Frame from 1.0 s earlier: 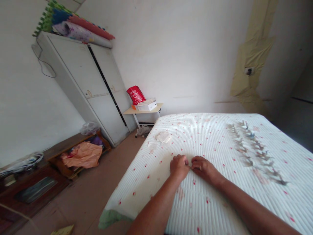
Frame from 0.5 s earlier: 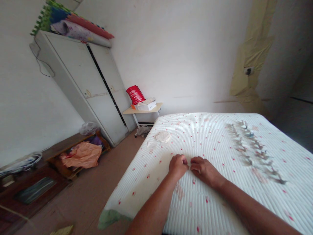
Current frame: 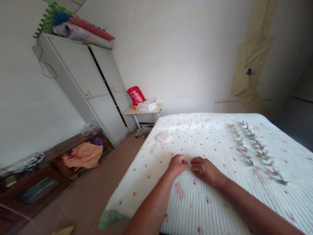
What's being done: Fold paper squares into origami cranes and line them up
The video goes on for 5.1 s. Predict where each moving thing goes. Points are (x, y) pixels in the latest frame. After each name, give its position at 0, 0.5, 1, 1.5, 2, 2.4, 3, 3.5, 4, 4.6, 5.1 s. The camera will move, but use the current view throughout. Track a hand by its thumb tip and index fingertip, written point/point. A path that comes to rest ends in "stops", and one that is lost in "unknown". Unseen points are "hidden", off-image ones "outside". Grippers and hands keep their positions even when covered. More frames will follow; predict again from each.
left hand: (185, 166)/(187, 166) (184, 167)/(186, 165) (188, 171)/(190, 169) (186, 172)/(187, 169) (187, 173)/(188, 169) (182, 172)/(188, 172) (185, 171)/(188, 172) stops
right hand: (195, 170)/(195, 174) (195, 170)/(194, 175) (199, 165)/(191, 167) (196, 169)/(190, 174) (199, 163)/(194, 165) (196, 167)/(189, 168) (193, 168)/(189, 170) stops

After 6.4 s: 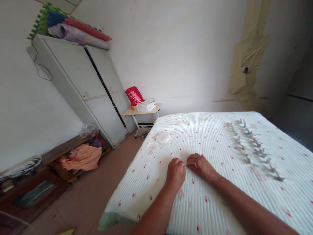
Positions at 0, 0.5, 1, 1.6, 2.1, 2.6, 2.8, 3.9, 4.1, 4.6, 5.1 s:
left hand: (183, 167)/(185, 169) (182, 168)/(186, 170) (182, 168)/(185, 171) (182, 169)/(185, 171) (182, 169)/(184, 170) (182, 168)/(182, 165) (180, 167)/(181, 164) (180, 167)/(181, 164) (182, 168)/(182, 162) (182, 169)/(183, 168) (181, 165)/(183, 166)

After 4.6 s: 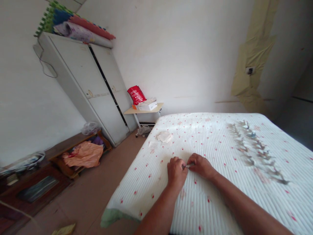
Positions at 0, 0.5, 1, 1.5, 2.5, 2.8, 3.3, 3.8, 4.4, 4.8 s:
left hand: (184, 168)/(185, 167) (183, 165)/(185, 166) (183, 168)/(185, 171) (186, 170)/(186, 171) (185, 172)/(187, 174) (185, 173)/(188, 174) (184, 175)/(188, 176) (184, 174)/(187, 176) (184, 176)/(189, 175) (184, 175)/(189, 173)
right hand: (191, 166)/(188, 166) (190, 161)/(189, 165) (192, 168)/(189, 169) (191, 167)/(192, 172) (192, 169)/(190, 172) (190, 168)/(190, 171) (191, 166)/(191, 171) (190, 164)/(190, 169) (192, 165)/(191, 167) (195, 167)/(191, 166)

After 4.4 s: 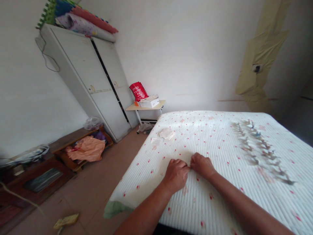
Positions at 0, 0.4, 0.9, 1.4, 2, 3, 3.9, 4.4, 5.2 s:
left hand: (186, 173)/(191, 172) (186, 172)/(191, 170) (186, 172)/(191, 171) (187, 170)/(189, 171) (198, 175)/(190, 167) (193, 170)/(190, 166) (182, 170)/(188, 166) (185, 167)/(185, 170) (183, 169)/(185, 172)
right hand: (194, 163)/(193, 164) (197, 164)/(193, 163) (194, 165)/(193, 163) (198, 164)/(188, 163) (196, 163)/(192, 166) (197, 162)/(188, 164) (193, 166)/(191, 169) stops

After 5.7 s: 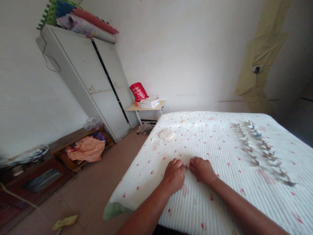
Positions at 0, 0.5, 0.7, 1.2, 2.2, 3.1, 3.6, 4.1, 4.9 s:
left hand: (184, 171)/(187, 171) (183, 172)/(187, 171) (183, 172)/(187, 173) (185, 173)/(187, 174) (184, 173)/(187, 173) (184, 169)/(187, 164) (184, 166)/(186, 166) stops

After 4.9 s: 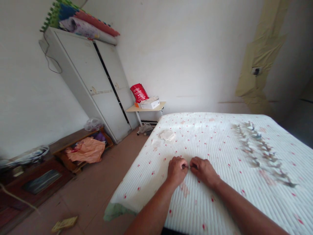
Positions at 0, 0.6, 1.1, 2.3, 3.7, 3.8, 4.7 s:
small folded white paper: (188, 166) (188, 166) (190, 165) (195, 162) stops
left hand: (185, 167)/(187, 168) (184, 168)/(187, 167) (190, 166)/(192, 167) (192, 163)/(194, 162) (192, 163)/(191, 168) (192, 164)/(191, 168) (189, 161)/(190, 167)
right hand: (194, 167)/(193, 169) (194, 166)/(192, 168) (195, 165)/(196, 167) (198, 163)/(198, 166) (195, 163)/(197, 168) (195, 163)/(197, 168) (203, 166)/(204, 168)

